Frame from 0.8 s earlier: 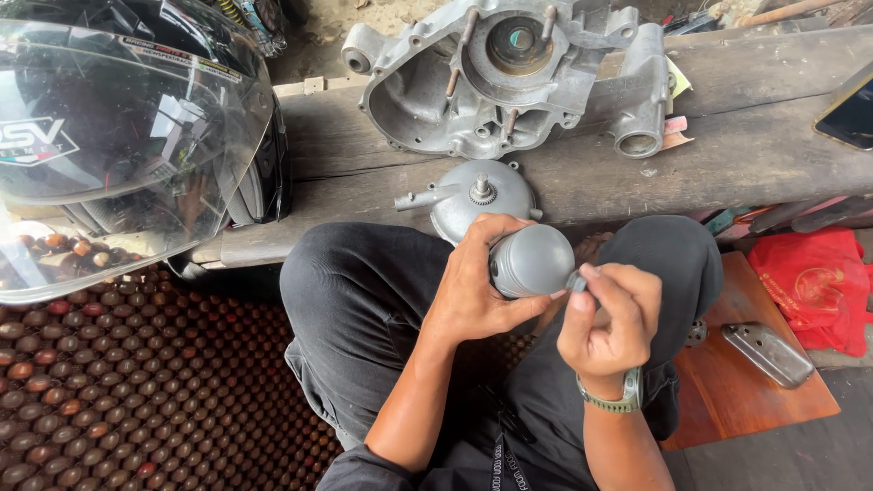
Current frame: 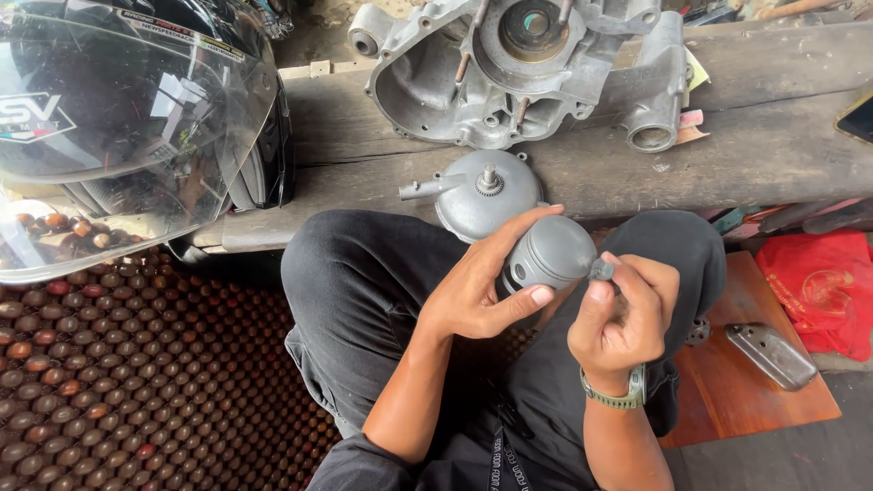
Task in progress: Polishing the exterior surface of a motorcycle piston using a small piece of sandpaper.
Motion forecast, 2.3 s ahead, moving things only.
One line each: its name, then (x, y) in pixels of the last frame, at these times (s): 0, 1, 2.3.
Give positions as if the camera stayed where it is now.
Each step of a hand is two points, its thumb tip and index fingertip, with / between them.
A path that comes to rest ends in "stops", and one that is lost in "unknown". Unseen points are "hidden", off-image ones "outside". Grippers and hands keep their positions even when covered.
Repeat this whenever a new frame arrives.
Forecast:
left hand: (549, 296)/(556, 209) (525, 276)/(545, 200) (538, 294)/(548, 211)

